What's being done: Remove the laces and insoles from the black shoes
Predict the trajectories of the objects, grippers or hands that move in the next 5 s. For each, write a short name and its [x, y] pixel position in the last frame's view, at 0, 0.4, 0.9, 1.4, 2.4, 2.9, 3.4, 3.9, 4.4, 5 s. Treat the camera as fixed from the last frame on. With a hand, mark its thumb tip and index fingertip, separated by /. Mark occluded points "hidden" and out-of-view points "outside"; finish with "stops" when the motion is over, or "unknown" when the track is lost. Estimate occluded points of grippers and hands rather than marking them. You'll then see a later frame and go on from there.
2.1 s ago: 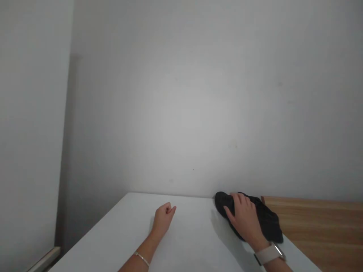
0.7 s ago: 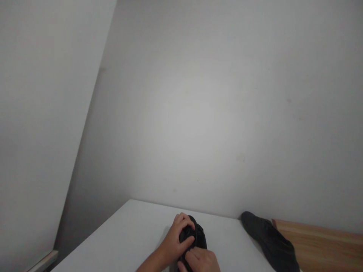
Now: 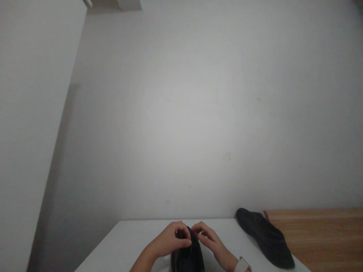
black shoe: [188, 255] [189, 267] [189, 271] stops
left hand: [191, 245]/[190, 244] [190, 240]/[189, 245] [190, 240]/[189, 244] [191, 242]/[191, 243] [177, 226]/[174, 238] [183, 246]/[179, 246] [183, 237]/[180, 240] [181, 236]/[179, 233] [179, 234]/[177, 231] [175, 232]/[174, 222]
right hand: [198, 235]/[192, 234] [195, 247]/[191, 237] [193, 239]/[193, 240] [196, 236]/[196, 238] [200, 232]/[202, 238] [197, 237]/[199, 244] [197, 233]/[199, 240] [199, 230]/[200, 233] [202, 230]/[200, 226] [202, 231]/[200, 228]

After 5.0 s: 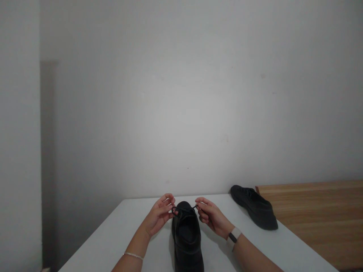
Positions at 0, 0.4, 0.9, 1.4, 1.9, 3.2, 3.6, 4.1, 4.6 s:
left hand: [174, 206]/[173, 198] [173, 205]/[174, 200] [182, 211]/[179, 213] [183, 208]/[180, 213] [182, 209]/[179, 213] [177, 203]/[176, 201] [176, 203]/[175, 200] [174, 202]/[174, 203] [163, 196]/[164, 198]
right hand: [198, 205]/[197, 203] [197, 204]/[196, 208] [193, 209]/[195, 213] [194, 206]/[197, 212] [194, 208]/[197, 212] [198, 204]/[200, 205] [199, 204]/[199, 200] [200, 205]/[200, 202] [209, 197]/[205, 196]

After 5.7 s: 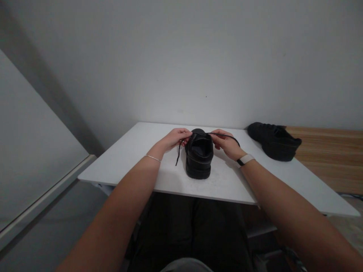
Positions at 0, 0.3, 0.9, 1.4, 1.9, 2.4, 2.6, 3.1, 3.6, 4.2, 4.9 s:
left hand: [193, 133]/[190, 137] [192, 135]/[192, 137] [192, 134]/[191, 134] [194, 135]/[193, 128] [189, 125]/[188, 121] [189, 136]/[190, 130] [191, 136]/[191, 133] [190, 129]/[190, 131] [189, 126]/[189, 128] stops
right hand: [210, 136]/[209, 137] [210, 136]/[209, 137] [210, 134]/[211, 135] [211, 135]/[211, 130] [213, 133]/[212, 133] [213, 135]/[215, 131] [213, 135]/[214, 131] [212, 134]/[212, 135] [217, 130]/[215, 133] stops

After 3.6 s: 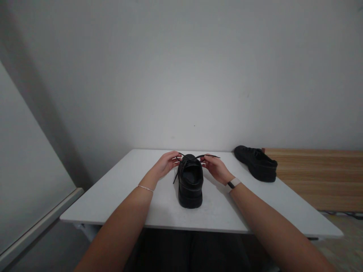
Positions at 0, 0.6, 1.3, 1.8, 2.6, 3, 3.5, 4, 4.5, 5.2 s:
left hand: [179, 154]/[180, 156] [179, 154]/[180, 157] [179, 154]/[180, 157] [180, 155]/[180, 157] [179, 153]/[182, 154] [180, 154]/[179, 154] [169, 146]/[170, 149] [168, 150]/[169, 145] [171, 147]/[175, 155] [185, 162]/[185, 161]
right hand: [204, 157]/[203, 159] [204, 156]/[203, 158] [204, 156]/[203, 159] [204, 165]/[204, 162] [206, 156]/[205, 152] [208, 156]/[207, 155] [218, 152]/[216, 151] [210, 159]/[207, 153] [216, 150]/[207, 152] [199, 161]/[198, 162]

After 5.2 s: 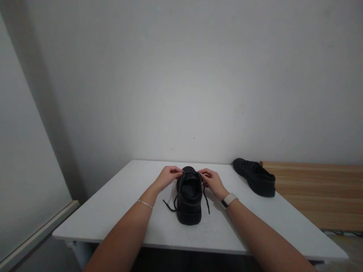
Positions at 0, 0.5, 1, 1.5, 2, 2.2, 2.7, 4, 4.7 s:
black shoe: [189, 196] [189, 196] [189, 196] [189, 196] [189, 196] [189, 196] [189, 196] hidden [174, 207]
black shoelace: [190, 174] [191, 172] [195, 159] [189, 157] [186, 155] [180, 141] [115, 153] [94, 209] [96, 212]
left hand: [185, 174]/[184, 173] [185, 171]/[184, 171] [191, 154]/[191, 155] [165, 163]/[163, 165] [160, 142]/[161, 149] [183, 134]/[185, 143] [146, 140]/[145, 151] [125, 202]/[128, 193] [125, 201]/[127, 191]
right hand: [198, 173]/[197, 175] [199, 170]/[199, 171] [196, 167]/[194, 171] [215, 157]/[217, 162] [225, 138]/[225, 140] [193, 133]/[195, 135] [183, 159]/[183, 161] unknown

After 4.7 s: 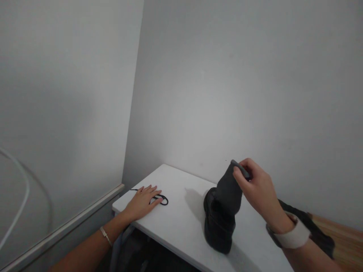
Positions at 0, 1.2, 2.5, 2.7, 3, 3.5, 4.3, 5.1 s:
black shoe: [219, 222] [217, 218] [161, 171] stops
black shoe: [309, 231] [309, 231] [309, 231] [309, 231] [295, 227] [270, 227] [224, 226] [225, 229]
gray insole: [230, 189] [156, 200] [153, 210] [155, 206] [156, 203] stops
black shoelace: [291, 212] [291, 212] [291, 212] [291, 212] hidden hidden [222, 208] [224, 204]
left hand: [162, 199]/[162, 191] [163, 216]/[164, 195] [162, 213]/[166, 197] [163, 211]/[166, 191] [163, 208]/[165, 185] [163, 208]/[166, 187] [162, 199]/[164, 184] [227, 208]/[227, 205]
right hand: [233, 170]/[236, 174] [211, 220]/[217, 225] [151, 171]/[156, 168] [167, 180]/[170, 170] [264, 202]/[269, 205] unknown

